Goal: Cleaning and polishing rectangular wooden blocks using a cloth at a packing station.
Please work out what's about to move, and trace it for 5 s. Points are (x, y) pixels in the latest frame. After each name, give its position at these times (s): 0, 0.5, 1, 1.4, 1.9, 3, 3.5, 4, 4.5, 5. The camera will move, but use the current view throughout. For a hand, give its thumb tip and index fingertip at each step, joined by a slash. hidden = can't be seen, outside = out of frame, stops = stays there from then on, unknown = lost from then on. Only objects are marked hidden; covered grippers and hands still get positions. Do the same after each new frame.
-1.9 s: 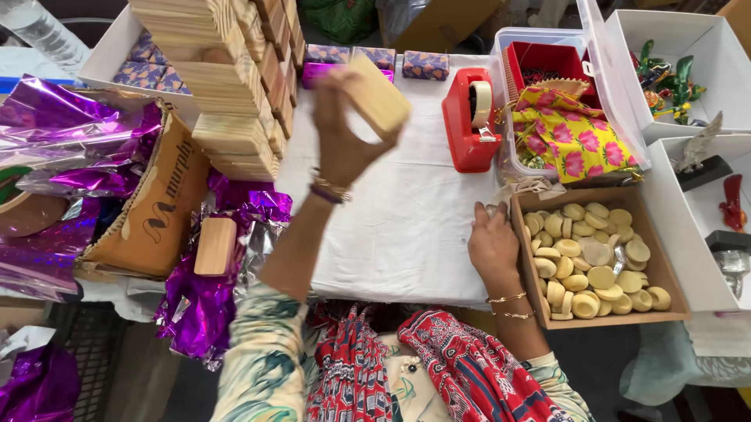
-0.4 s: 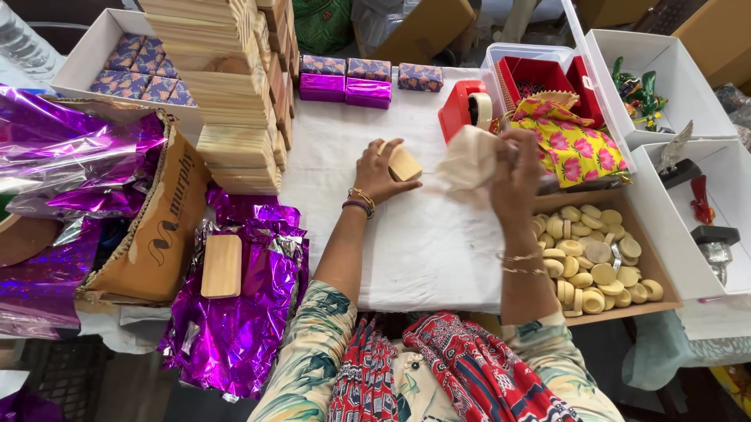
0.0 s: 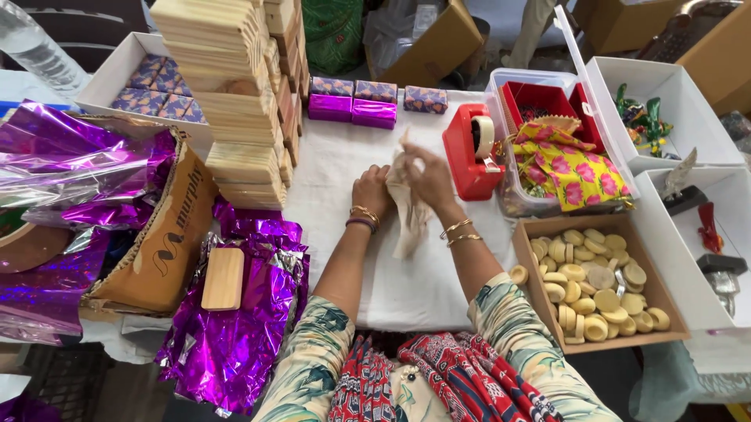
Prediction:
rectangular wooden block: (406, 175) (409, 165) (389, 172) (389, 172) (389, 172) (389, 172) (389, 172) (391, 170) stops
beige polishing cloth: (407, 199) (396, 205) (410, 195) (396, 177) (389, 172) (396, 189) (411, 175) (403, 175) (400, 186) (407, 178)
left hand: (384, 185)/(388, 167) (386, 176)/(380, 149) (383, 165)/(376, 171) (377, 164)/(378, 171) (361, 156)/(360, 152) (367, 157)/(364, 158) (371, 163)/(361, 145) (392, 172)/(389, 163) (390, 170)/(387, 162) (393, 168)/(381, 152)
right hand: (410, 155)/(406, 148) (401, 180)/(396, 169) (437, 151)/(439, 142) (437, 150)/(429, 147) (424, 164)/(428, 142) (413, 169)/(410, 166) (414, 168)/(410, 159) (408, 175)/(406, 160) (421, 176)/(408, 175) (401, 179)/(396, 155)

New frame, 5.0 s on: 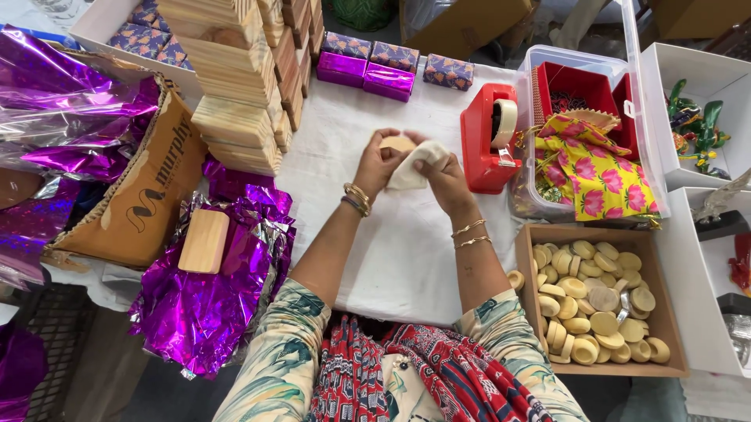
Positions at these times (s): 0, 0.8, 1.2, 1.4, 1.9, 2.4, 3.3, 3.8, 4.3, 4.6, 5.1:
rectangular wooden block: (399, 147) (407, 157) (414, 160) (408, 157) stops
beige polishing cloth: (419, 164) (432, 147) (433, 148) (400, 153) (432, 140) (436, 138) (429, 142) (414, 142) (411, 146) (436, 140) (432, 138)
left hand: (406, 149)/(396, 129) (408, 177)/(397, 151) (413, 180)/(404, 154) (405, 162)/(400, 149) (415, 181)/(403, 153) (413, 183)/(397, 134) (412, 185)/(395, 128) (409, 180)/(393, 126) (411, 181)/(395, 130) stops
right hand: (411, 165)/(410, 136) (434, 143)/(441, 137) (435, 143)/(438, 142) (401, 154)/(401, 147) (419, 156)/(428, 142) (432, 146)/(438, 143) (430, 147)/(438, 147) (415, 149)/(425, 156) (407, 155)/(413, 154) (428, 148)/(433, 143) (426, 147)/(433, 149)

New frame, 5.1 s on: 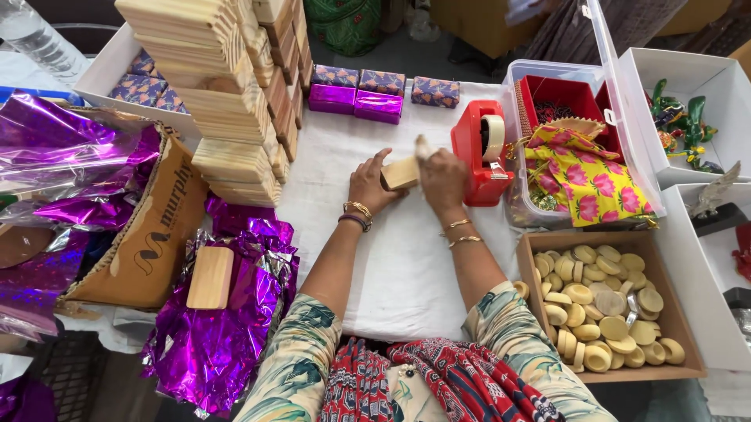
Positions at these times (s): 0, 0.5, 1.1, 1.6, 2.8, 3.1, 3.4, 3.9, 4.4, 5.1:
rectangular wooden block: (401, 173) (405, 173) (404, 173) (402, 174) (415, 165) (402, 173) stops
beige polishing cloth: (422, 151) (424, 151) (424, 150) (422, 150) (391, 167) (414, 154) (421, 152) (424, 153) (424, 154) (401, 161)
left hand: (408, 194)/(388, 148) (407, 195)/(394, 162) (406, 194)/(394, 163) (406, 194)/(392, 163) (396, 187)/(387, 170) (407, 195)/(393, 165) stops
right hand: (417, 161)/(424, 162) (421, 159)/(423, 151) (419, 158)/(424, 151) (419, 162)/(427, 168) (394, 172)/(397, 165) (416, 168)/(411, 142) (418, 161)/(414, 144) (418, 164)/(417, 145) (416, 161)/(422, 157) (403, 168)/(410, 174)

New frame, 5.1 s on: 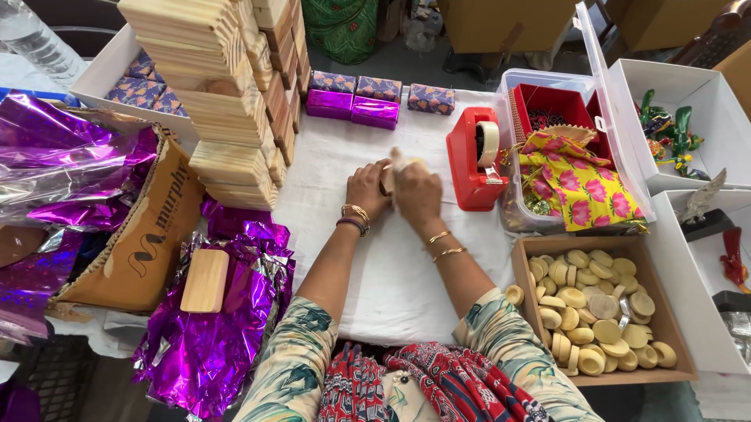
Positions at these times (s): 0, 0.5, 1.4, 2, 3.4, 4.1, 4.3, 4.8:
beige polishing cloth: (398, 164) (395, 168) (425, 159) (407, 158) (428, 160) (392, 174) (396, 167) (397, 162)
right hand: (400, 171)/(406, 177) (401, 173)/(401, 155) (423, 161)/(431, 165) (408, 166)/(409, 146) (425, 167)/(423, 151) (400, 176)/(398, 162) (400, 176)/(405, 179) (400, 171)/(404, 176)

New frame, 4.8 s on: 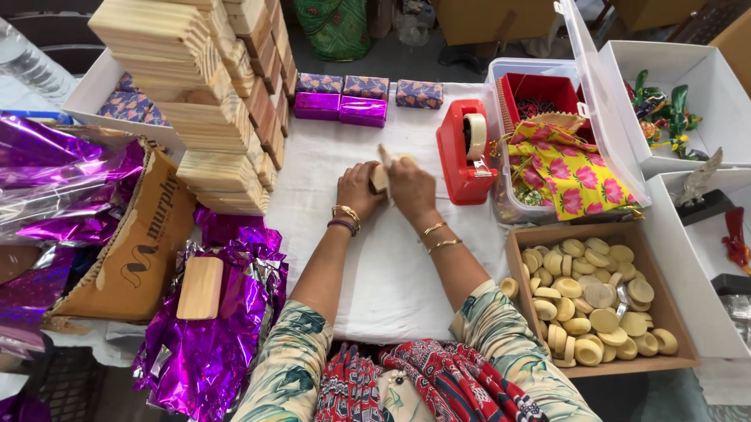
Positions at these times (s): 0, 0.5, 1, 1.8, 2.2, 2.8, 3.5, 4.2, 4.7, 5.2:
beige polishing cloth: (386, 161) (390, 158) (396, 158) (376, 173) (403, 160) (410, 156) (374, 168) (413, 155) stops
right hand: (390, 169)/(394, 174) (391, 166)/(391, 165) (395, 167)/(401, 173) (384, 178)/(384, 169) (400, 162)/(408, 164) (406, 159)/(413, 162) (381, 173)/(381, 166) (409, 160)/(413, 151) (408, 159)/(418, 168) (410, 158)/(416, 158)

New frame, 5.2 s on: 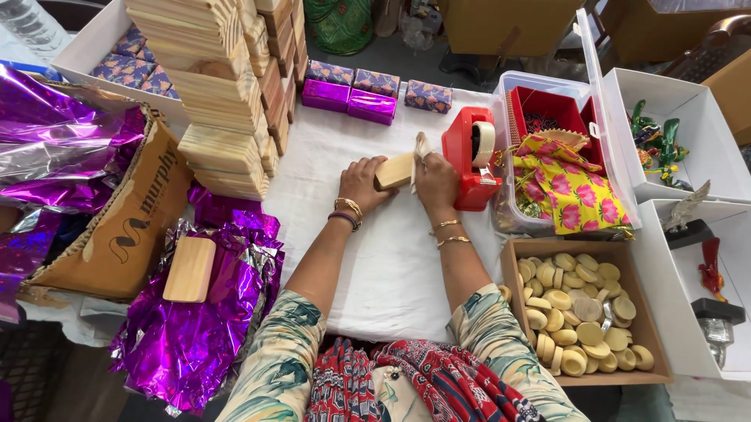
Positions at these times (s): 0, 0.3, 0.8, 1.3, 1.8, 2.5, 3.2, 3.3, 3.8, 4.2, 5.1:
beige polishing cloth: (420, 152) (385, 166) (389, 165) (394, 159) (400, 156) (390, 165) (406, 157) (423, 156) (412, 154) (422, 155) (419, 155)
right hand: (414, 156)/(420, 157) (387, 167)/(389, 160) (391, 166)/(392, 159) (394, 164)/(401, 169) (401, 164)/(408, 172) (394, 167)/(401, 175) (407, 163)/(414, 170) (419, 156)/(424, 155) (405, 158)/(415, 167) (415, 153)/(425, 166) (412, 153)/(422, 163)

